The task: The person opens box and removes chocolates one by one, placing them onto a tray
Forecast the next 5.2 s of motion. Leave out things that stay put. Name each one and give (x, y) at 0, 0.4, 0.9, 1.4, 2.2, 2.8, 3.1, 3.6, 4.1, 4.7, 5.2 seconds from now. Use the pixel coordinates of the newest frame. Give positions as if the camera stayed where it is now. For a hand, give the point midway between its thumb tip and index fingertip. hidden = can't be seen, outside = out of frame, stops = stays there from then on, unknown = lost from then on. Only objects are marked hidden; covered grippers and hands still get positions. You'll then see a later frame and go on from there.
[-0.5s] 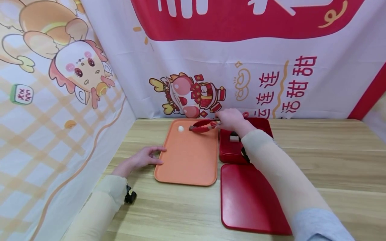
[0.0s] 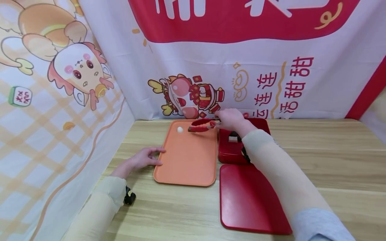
red kitchen tongs: (211, 124) (218, 119) (231, 114) (254, 113) (279, 131) (278, 136) (277, 137) (276, 139) (275, 140) (276, 132) (268, 121)
brown oval chocolate: hidden (248, 145) (248, 145) (248, 145) (248, 145) (248, 145) (248, 145) (247, 146) (247, 148) (247, 139) (237, 127)
right hand: (212, 123) (218, 118) (233, 114) (255, 114) (277, 133) (276, 140) (275, 141) (274, 142) (273, 143) (276, 135) (267, 124)

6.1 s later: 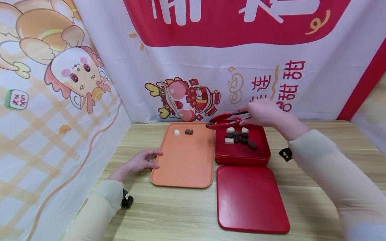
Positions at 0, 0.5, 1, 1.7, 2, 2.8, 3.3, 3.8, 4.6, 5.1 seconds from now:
red kitchen tongs: (235, 118) (230, 117) (224, 121) (218, 123) (219, 123) (220, 122) (235, 117) (252, 114) (250, 131) (253, 136)
brown oval chocolate: (210, 125) (207, 123) (203, 127) (201, 132) stops
right hand: (237, 118) (231, 118) (225, 122) (218, 123) (219, 123) (220, 122) (234, 116) (251, 116) (248, 130) (251, 135)

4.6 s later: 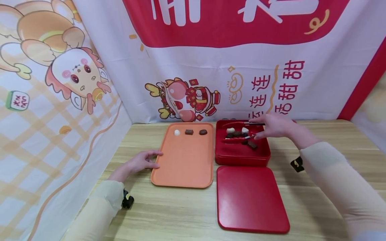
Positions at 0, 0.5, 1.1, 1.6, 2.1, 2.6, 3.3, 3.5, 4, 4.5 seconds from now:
red kitchen tongs: (250, 131) (253, 135) (253, 136) (253, 136) (253, 126) (240, 125) (217, 131) (213, 131) (201, 134) (196, 136)
white rectangular chocolate: (229, 140) (229, 140) (229, 141) (229, 140) (227, 129) (213, 129) (192, 135) (188, 137) (180, 140) (176, 143)
right hand: (248, 130) (251, 135) (251, 136) (252, 136) (253, 127) (239, 126) (216, 130) (210, 131) (200, 134) (194, 137)

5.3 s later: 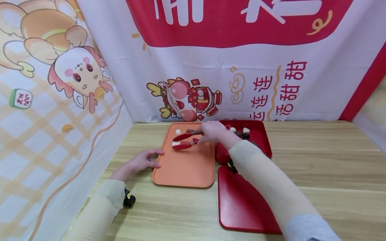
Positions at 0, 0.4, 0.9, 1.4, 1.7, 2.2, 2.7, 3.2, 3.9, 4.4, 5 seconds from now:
red kitchen tongs: (195, 137) (200, 132) (216, 128) (245, 124) (261, 126) (278, 131) (278, 135) (277, 137) (276, 130) (273, 132) (273, 131)
right hand: (193, 137) (199, 132) (216, 128) (243, 125) (260, 126) (275, 131) (276, 138) (276, 139) (275, 131) (271, 132) (271, 133)

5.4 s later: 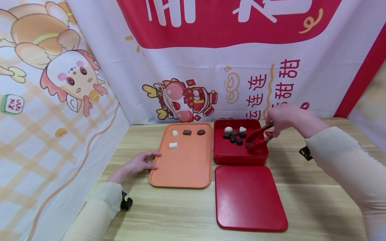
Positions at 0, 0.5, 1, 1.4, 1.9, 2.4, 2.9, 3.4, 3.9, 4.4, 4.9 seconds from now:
red kitchen tongs: (268, 131) (269, 131) (269, 124) (259, 121) (241, 121) (224, 127) (215, 132) (208, 134) (206, 135) (204, 136) (207, 133)
brown rectangular chocolate: (249, 145) (249, 145) (243, 133) (231, 130) (214, 127) (199, 134) (191, 138) (187, 141) (187, 143) stops
right hand: (266, 132) (267, 132) (266, 126) (257, 122) (240, 122) (224, 128) (214, 133) (207, 136) (205, 137) (204, 138) (206, 134)

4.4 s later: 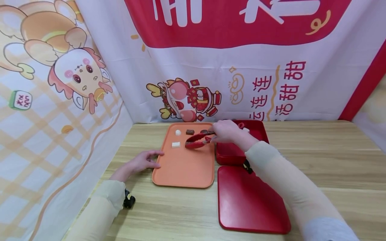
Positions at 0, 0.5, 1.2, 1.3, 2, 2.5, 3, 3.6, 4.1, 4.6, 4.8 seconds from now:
red kitchen tongs: (207, 137) (210, 134) (245, 124) (252, 124) (269, 134) (269, 137) (268, 138) (268, 139) (267, 140) (270, 135) (270, 132)
dark round chocolate: (243, 143) (243, 143) (243, 143) (243, 143) (243, 143) (243, 143) (243, 143) (243, 142) (243, 142) (242, 137) (242, 134)
right hand: (207, 138) (210, 134) (244, 125) (249, 125) (268, 135) (268, 140) (267, 142) (267, 143) (267, 143) (269, 137) (269, 134)

